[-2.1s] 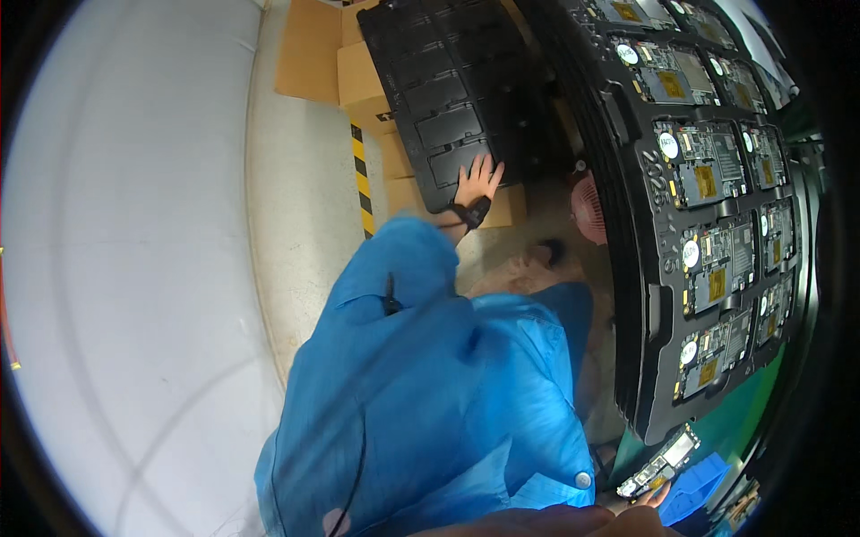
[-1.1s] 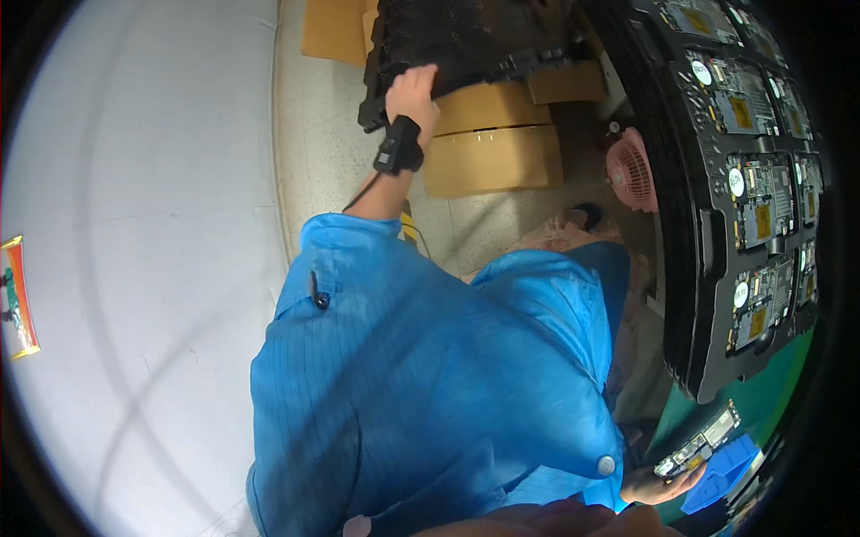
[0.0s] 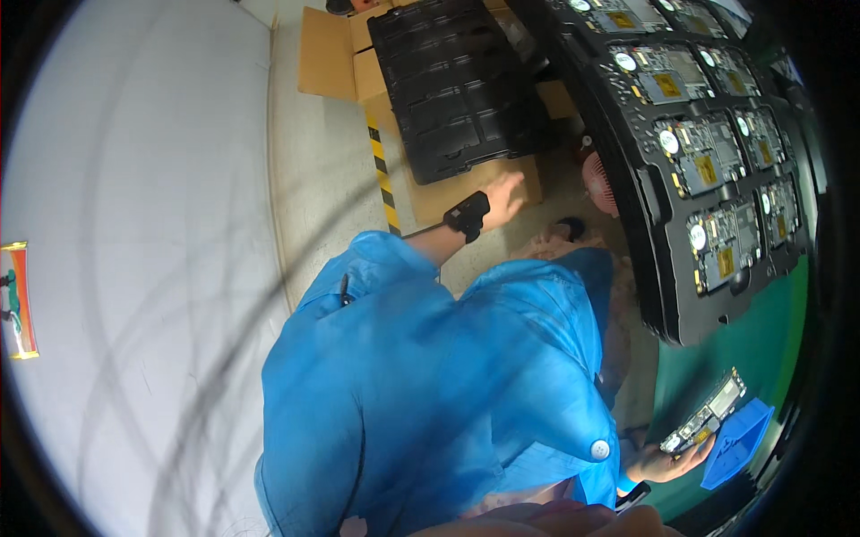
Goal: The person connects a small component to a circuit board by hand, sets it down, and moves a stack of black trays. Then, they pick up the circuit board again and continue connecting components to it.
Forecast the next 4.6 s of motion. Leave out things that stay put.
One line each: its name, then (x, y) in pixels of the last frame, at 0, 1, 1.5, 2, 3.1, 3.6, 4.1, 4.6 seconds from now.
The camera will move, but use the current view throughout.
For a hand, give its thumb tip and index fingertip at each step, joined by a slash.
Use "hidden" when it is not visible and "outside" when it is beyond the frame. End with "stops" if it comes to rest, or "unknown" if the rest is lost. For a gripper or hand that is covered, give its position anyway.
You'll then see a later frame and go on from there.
circuit board: (704, 413) (683, 422) (682, 406) (690, 401) (683, 417) (673, 427) (674, 427) (673, 435)
small black cable with gold connector: hidden hidden hidden hidden (708, 426) (696, 431) (684, 436) (682, 442)
left hand: (514, 197)/(514, 170) (699, 421)/(710, 407) (697, 407)/(713, 383) (708, 402)/(718, 377) (700, 414)/(729, 390) (681, 435)/(685, 429) (680, 432)/(683, 427) (677, 443)/(682, 437)
right hand: (699, 449)/(712, 432) (659, 461)/(683, 442) (702, 424)/(715, 420) (705, 411)/(709, 411) (704, 431)/(720, 429) (683, 450)/(694, 447) (680, 440)/(689, 437) (676, 444)/(682, 444)

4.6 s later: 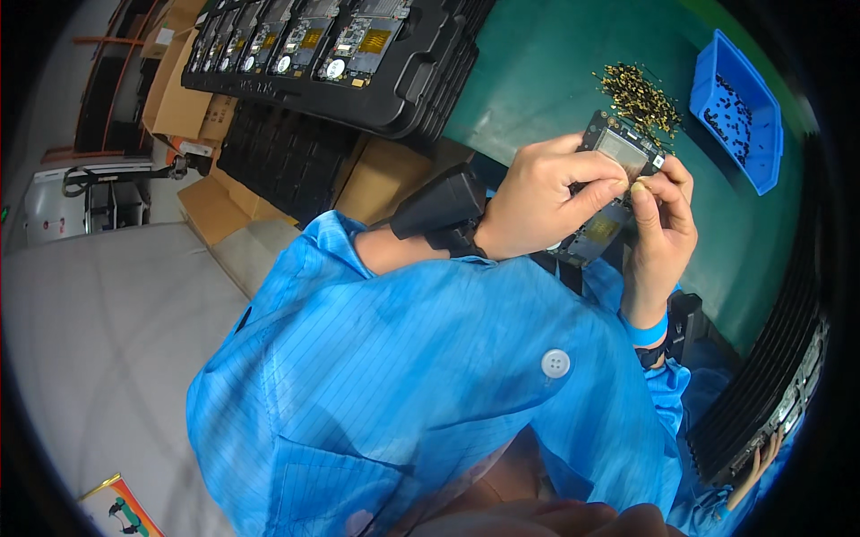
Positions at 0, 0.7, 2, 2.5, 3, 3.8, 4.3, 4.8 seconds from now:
circuit board: (605, 188) (587, 211) (577, 236) stops
small black cable with gold connector: (636, 183) hidden (632, 195) (638, 192) (634, 191) (640, 192) (636, 196) (636, 200)
left hand: (615, 188)/(616, 178) (606, 222)/(601, 116) unknown
right hand: (632, 191)/(639, 184) (632, 204)/(631, 199) (636, 201)/(635, 197) (639, 201)/(641, 199) (639, 201)/(641, 203) stops

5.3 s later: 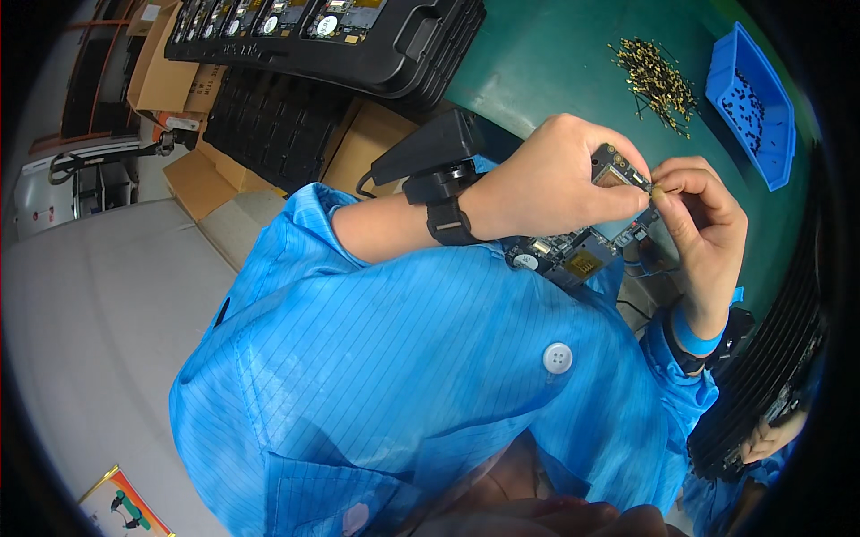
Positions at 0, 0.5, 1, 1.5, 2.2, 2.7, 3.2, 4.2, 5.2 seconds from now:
circuit board: (585, 222) (583, 223) (581, 229) (586, 234) (582, 232) (581, 231) (579, 233) (602, 186) (588, 204)
small black cable with gold connector: (657, 189) (658, 197) (657, 204) (661, 216) (660, 215) (658, 215) (654, 220) (672, 175) (667, 162)
left hand: (635, 204)/(637, 182) (636, 209)/(636, 188) (630, 216)/(633, 193) (627, 224)/(634, 203) (627, 223)/(635, 204) (626, 224)/(633, 206) (621, 227)/(627, 211) (631, 133)/(630, 123) (629, 201)/(657, 198)
right hand: (659, 199)/(663, 190) (657, 210)/(661, 196) (653, 214)/(658, 205) (656, 223)/(661, 213) (656, 223)/(663, 212) (654, 223)/(663, 213) (650, 229)/(658, 221) (671, 193)/(662, 162) (685, 182)/(692, 144)

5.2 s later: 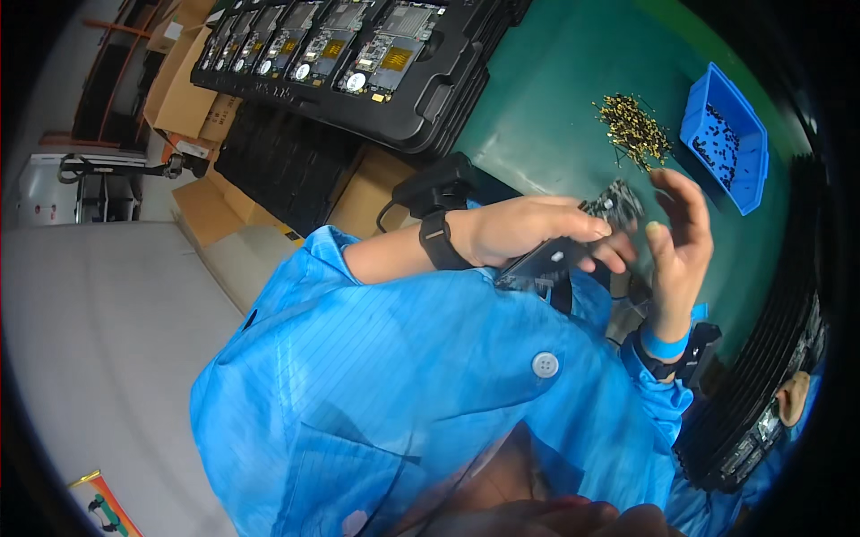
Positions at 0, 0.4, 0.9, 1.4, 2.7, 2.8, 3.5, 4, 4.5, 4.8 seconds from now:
circuit board: (571, 242) (572, 245) (562, 264) (561, 273) (581, 287) (578, 288) (614, 303) (622, 302) (619, 307) (616, 309)
small black cable with gold connector: (637, 203) (635, 198) (630, 243) (628, 263) (630, 265) (628, 266) (632, 291) (628, 302) (625, 305) (622, 306)
left hand: (603, 237)/(630, 234) (599, 216)/(600, 216) (603, 242)/(590, 240) (607, 251)/(589, 247) (603, 272)/(579, 257) (602, 273)/(579, 259) (593, 302)/(586, 285) (589, 307)/(575, 296) (587, 303)/(573, 299) (584, 308)/(572, 302)
right hand: (652, 218)/(660, 185) (668, 212)/(638, 200) (636, 243)/(629, 240) (627, 264)/(629, 262) (628, 263)/(640, 258) (627, 264)/(639, 259) (624, 298)/(643, 289) (621, 304)/(636, 303) (619, 309)/(636, 299) (620, 311)/(633, 302)

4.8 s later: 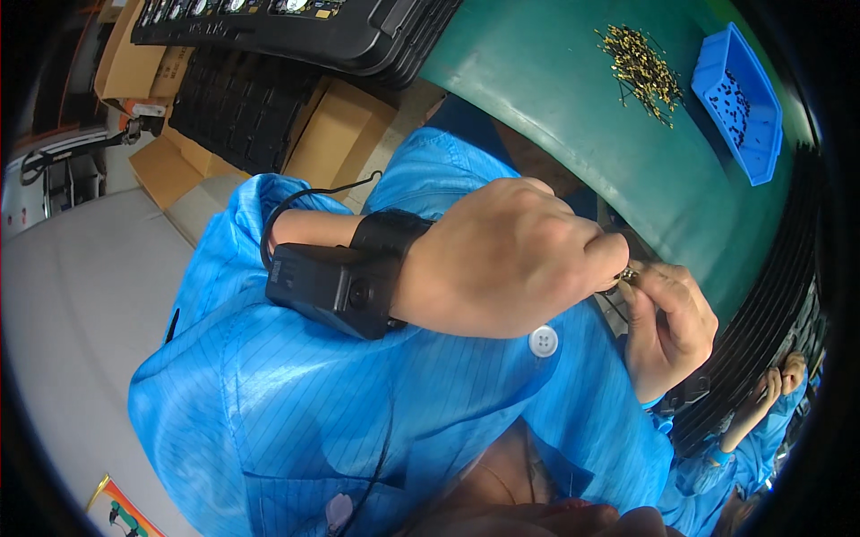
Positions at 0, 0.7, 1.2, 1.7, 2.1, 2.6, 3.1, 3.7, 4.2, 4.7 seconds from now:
circuit board: (618, 279) (607, 284) (602, 287) (601, 287) (598, 289) (594, 292) (578, 221) (584, 236) (582, 242) (583, 245)
small black cable with gold connector: (625, 275) (623, 271) (615, 275) (615, 276) (615, 277) (615, 278) (657, 215) (658, 202) hidden hidden
left hand: (579, 273)/(565, 267) (582, 279)/(572, 257) (576, 283)/(562, 263) (578, 280)/(571, 261) (576, 278)/(565, 259) (573, 275)/(560, 259) (627, 188)/(616, 181) (642, 206)/(613, 206) (644, 215)/(612, 209) (645, 221)/(610, 210)

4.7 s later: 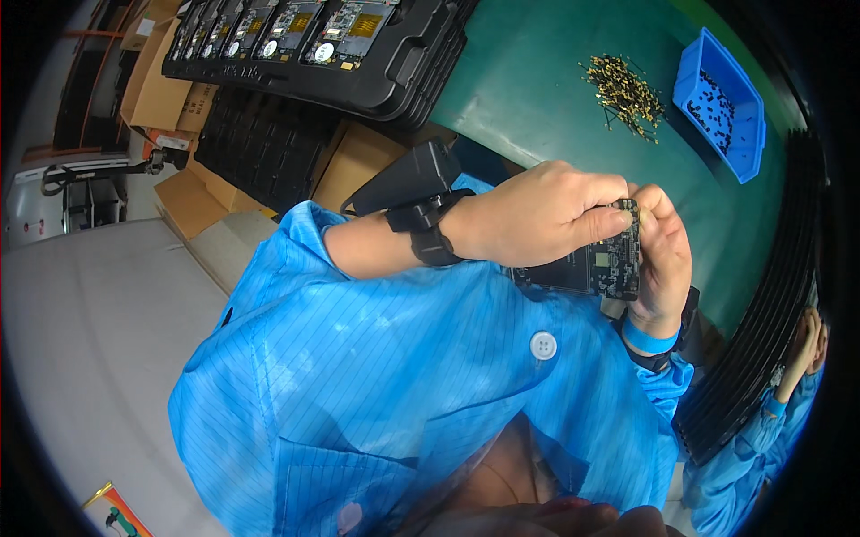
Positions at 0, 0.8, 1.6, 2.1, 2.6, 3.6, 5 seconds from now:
circuit board: (578, 255) (586, 253) (581, 248) (574, 252) (566, 253) (567, 253) (557, 231)
left hand: (628, 226)/(600, 223) (635, 216)/(611, 215) (634, 177)/(631, 218) (622, 178)/(626, 219) (625, 185)/(626, 222) (624, 201)/(620, 245) (608, 227)/(613, 201)
right hand: (646, 212)/(634, 225) (652, 211)/(638, 193) (642, 216)/(663, 187) (623, 228)/(636, 213) (618, 244)/(632, 222) (655, 223)/(665, 183) (632, 233)/(644, 220)

